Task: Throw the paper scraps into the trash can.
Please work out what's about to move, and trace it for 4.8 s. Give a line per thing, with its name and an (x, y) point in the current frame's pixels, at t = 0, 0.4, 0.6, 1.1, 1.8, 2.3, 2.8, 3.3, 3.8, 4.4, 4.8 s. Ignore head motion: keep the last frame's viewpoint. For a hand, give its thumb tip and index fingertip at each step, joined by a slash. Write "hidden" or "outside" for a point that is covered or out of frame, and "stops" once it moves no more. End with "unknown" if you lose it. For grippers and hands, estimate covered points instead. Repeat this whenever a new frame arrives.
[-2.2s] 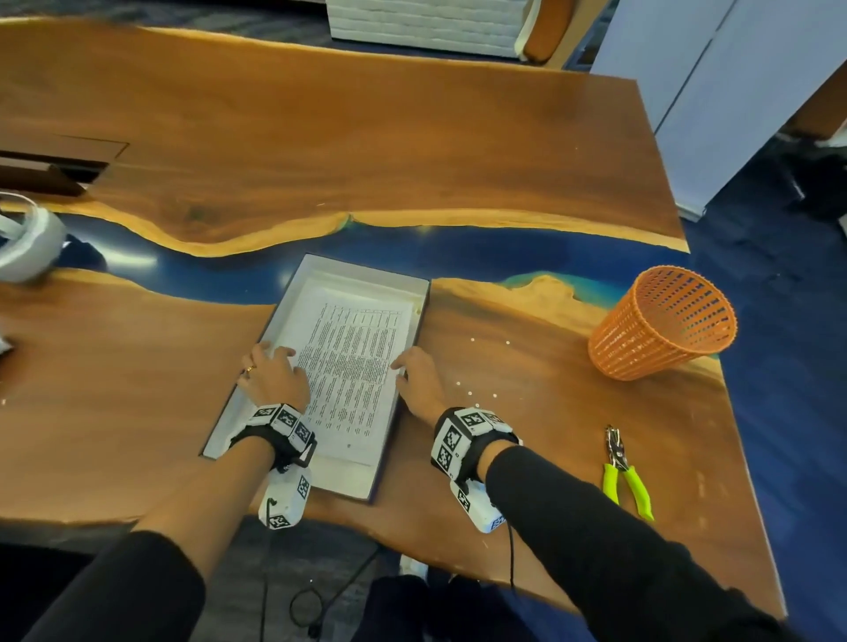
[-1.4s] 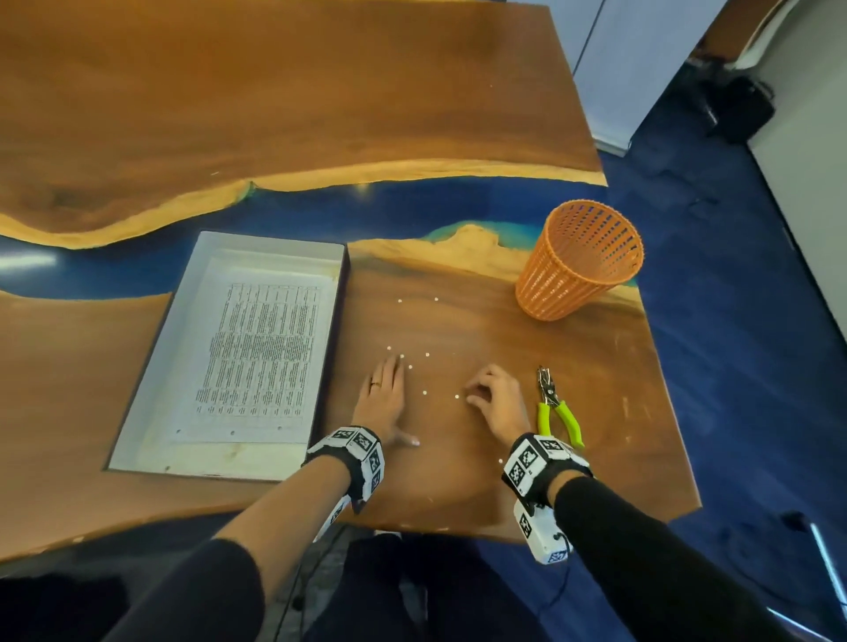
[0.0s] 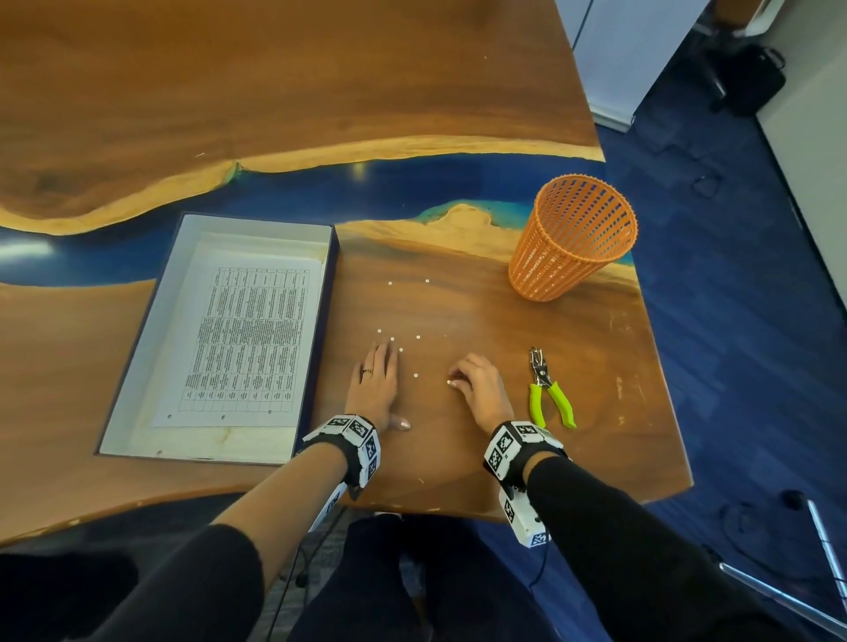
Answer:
small white paper dot: (447, 381) (449, 383) (449, 382) (451, 384) (453, 386) (452, 384) (457, 368) (570, 207) hidden hidden hidden
left hand: (409, 424)/(390, 342) (410, 424)/(390, 344) (409, 424)/(390, 343) (410, 425)/(390, 345) (409, 424)/(390, 345) (410, 425)/(391, 345) (411, 424)/(392, 342) (424, 410)/(430, 333) (426, 414)/(440, 345) (404, 424)/(384, 345) (402, 425)/(386, 345)
right hand: (454, 382)/(452, 379) (452, 382)/(454, 383) (453, 381)/(452, 381) (456, 385)/(455, 384) (455, 387)/(457, 389) (457, 384)/(458, 386) (459, 366)/(462, 367) (565, 210)/(560, 218) (587, 211)/(588, 220) (463, 330)/(460, 329) (422, 338)/(420, 337)

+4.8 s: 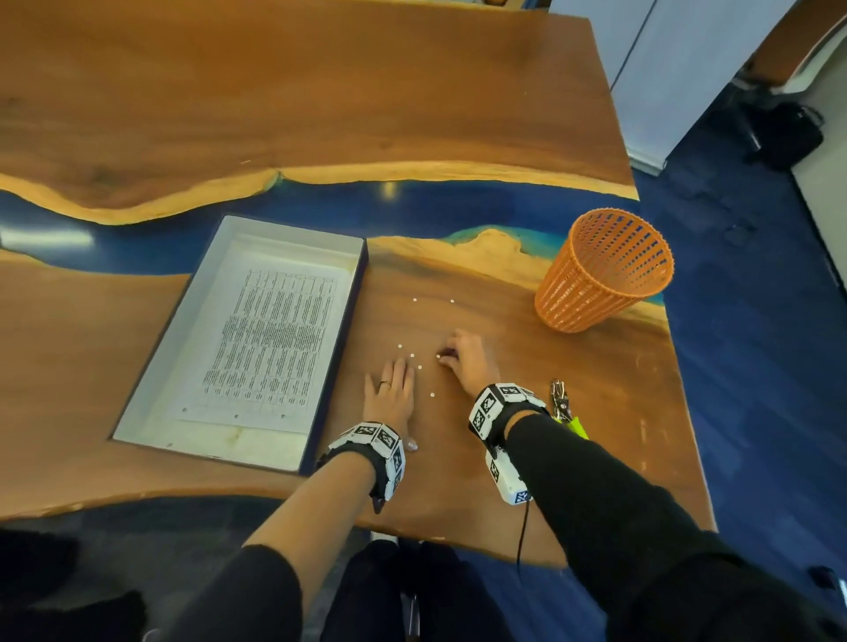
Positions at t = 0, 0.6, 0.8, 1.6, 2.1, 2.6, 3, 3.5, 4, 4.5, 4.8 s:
small white paper dot: (438, 356) (438, 358) (438, 356) (441, 355) (442, 353) (452, 340) (516, 262) (629, 237) hidden hidden hidden
left hand: (414, 445)/(405, 361) (414, 449)/(404, 362) (414, 449)/(404, 361) (413, 449)/(404, 360) (412, 449)/(403, 361) (413, 447)/(407, 358) (428, 416)/(453, 352) (434, 417)/(463, 362) (455, 441)/(471, 367) (472, 500)/(488, 409) (472, 502)/(487, 408)
right hand: (442, 358)/(440, 357) (441, 354)/(445, 360) (442, 353)/(446, 354) (445, 357)/(446, 360) (445, 352)/(446, 358) (455, 339)/(456, 337) (523, 268)/(515, 267) (631, 239)/(618, 242) (575, 274)/(582, 278) (511, 479)/(513, 471) (511, 476)/(511, 472)

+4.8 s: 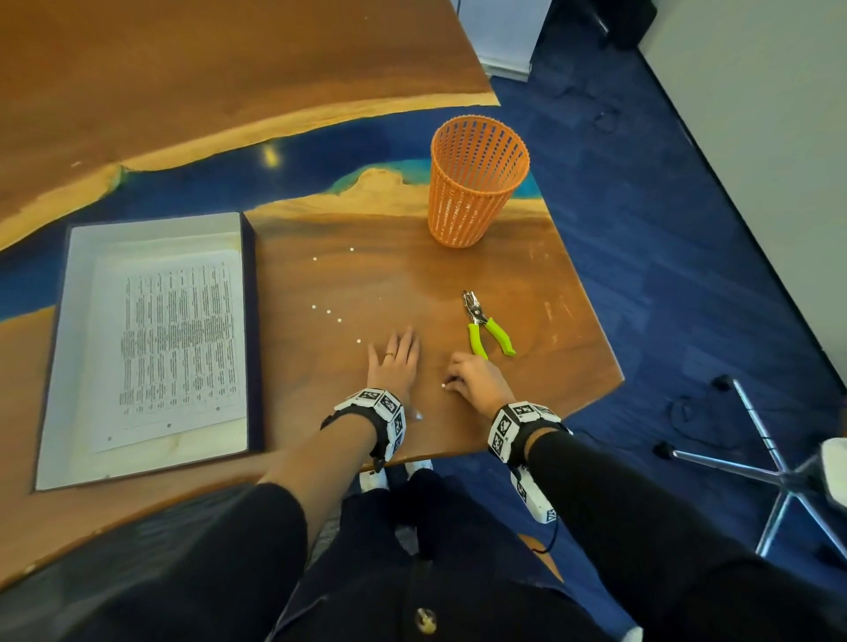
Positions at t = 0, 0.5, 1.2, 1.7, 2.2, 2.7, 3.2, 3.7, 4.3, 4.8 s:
small white paper dot: (443, 387) (445, 385) (444, 343) (484, 160) hidden hidden hidden hidden hidden hidden
small white paper dot: (359, 340) (359, 340) (359, 340) (359, 340) (359, 340) (359, 340) (357, 342) (359, 339) (373, 323) (372, 321)
small white paper dot: (314, 307) (314, 307) (314, 307) (314, 307) (314, 307) (314, 307) (314, 307) (314, 307) (327, 305) (337, 303)
left hand: (422, 419)/(412, 335) (421, 425)/(411, 336) (419, 417)/(412, 332) (406, 402)/(412, 328) (393, 391)/(387, 322) (343, 381)/(318, 327) (342, 383)/(318, 328) (344, 382)/(322, 327) (336, 319)/(334, 311) (335, 318)/(337, 322)
right hand: (448, 385)/(448, 383) (448, 383)/(449, 382) (444, 342)/(449, 342) (489, 156)/(487, 166) (458, 160)/(465, 166) (367, 320)/(368, 321) (357, 339)/(365, 339) (359, 338)/(364, 335) (375, 321)/(377, 325) (374, 319)/(375, 322)

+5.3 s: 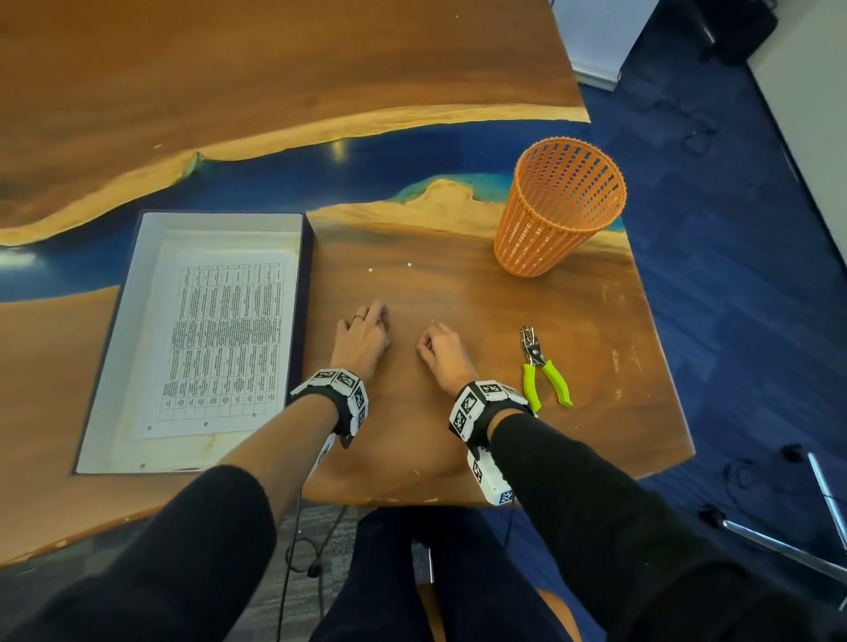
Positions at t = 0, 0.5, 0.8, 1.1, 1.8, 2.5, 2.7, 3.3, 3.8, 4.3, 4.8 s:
small white paper dot: (420, 344) (443, 277) (530, 202) (587, 187) hidden hidden hidden hidden hidden hidden hidden
small white paper dot: (385, 318) (396, 265) (488, 175) (549, 169) hidden hidden hidden hidden hidden hidden hidden
small white paper dot: (386, 334) (386, 334) (386, 334) (386, 334) (386, 334) (386, 334) (386, 334) (383, 329) (388, 327) (387, 326) (399, 310)
small white paper dot: (373, 324) (373, 324) (373, 324) (373, 324) (373, 324) (373, 324) (373, 324) (373, 324) (373, 324) (370, 314) (365, 300)
left hand: (382, 334)/(380, 328) (392, 283)/(390, 278) (476, 199)/(476, 184) (547, 177)/(542, 172) (469, 211)/(461, 210) (368, 352)/(347, 315) (370, 351)/(346, 308) (368, 347)/(349, 312) (361, 325)/(356, 321) (360, 317)/(361, 314) (355, 312)/(353, 296)
right hand: (422, 345)/(423, 347) (445, 276)/(445, 280) (528, 200)/(529, 204) (588, 184)/(583, 189) (507, 193)/(510, 197) (380, 328)/(383, 328) (376, 330)/(381, 331) (377, 327)/(382, 329) (383, 323)/(389, 324) (383, 324)/(387, 323) (397, 305)/(399, 306)

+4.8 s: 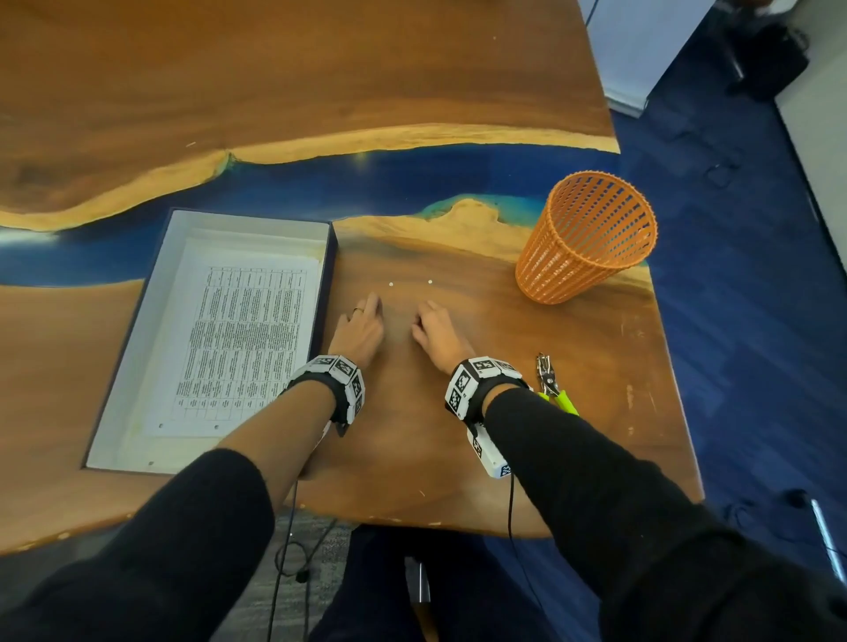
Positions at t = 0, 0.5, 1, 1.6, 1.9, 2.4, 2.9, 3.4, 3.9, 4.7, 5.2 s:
small white paper dot: (414, 326) (538, 215) (617, 223) hidden hidden hidden hidden hidden hidden hidden hidden
small white paper dot: (381, 312) (491, 205) (595, 207) (604, 215) (605, 216) hidden hidden hidden hidden hidden hidden
left hand: (372, 326)/(371, 309) (479, 220)/(477, 211) (584, 215)/(589, 217) (588, 208)/(600, 218) (595, 211)/(605, 222) (490, 201)/(495, 201) (394, 300)/(389, 272) (397, 310)/(387, 278) (398, 310)/(388, 278) (389, 284)/(386, 282) (389, 277)/(385, 281)
right hand: (415, 323)/(417, 324) (538, 215)/(535, 215) (621, 228)/(611, 224) (603, 227)/(605, 218) (612, 226)/(607, 229) (610, 205)/(607, 206) (446, 263)/(446, 265) (430, 280)/(434, 281) stops

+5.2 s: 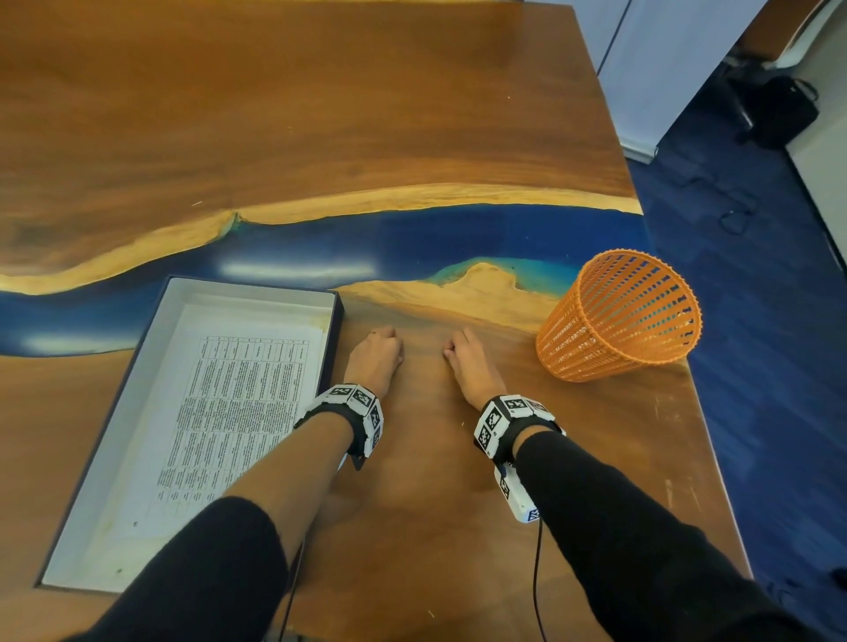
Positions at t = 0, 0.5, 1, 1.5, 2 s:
small white paper dot: (445, 352) (445, 336) (578, 255) (674, 307) hidden
small white paper dot: (401, 352) (399, 337) (541, 236) (636, 286) hidden
left hand: (399, 349)/(394, 352) (388, 349)/(392, 338) (534, 241)/(528, 239) (623, 294)/(632, 292) (619, 293)/(620, 287)
right hand: (447, 349)/(448, 351) (447, 336)/(446, 336) (573, 256)/(570, 256) (672, 312)/(668, 311) (655, 305)/(664, 314)

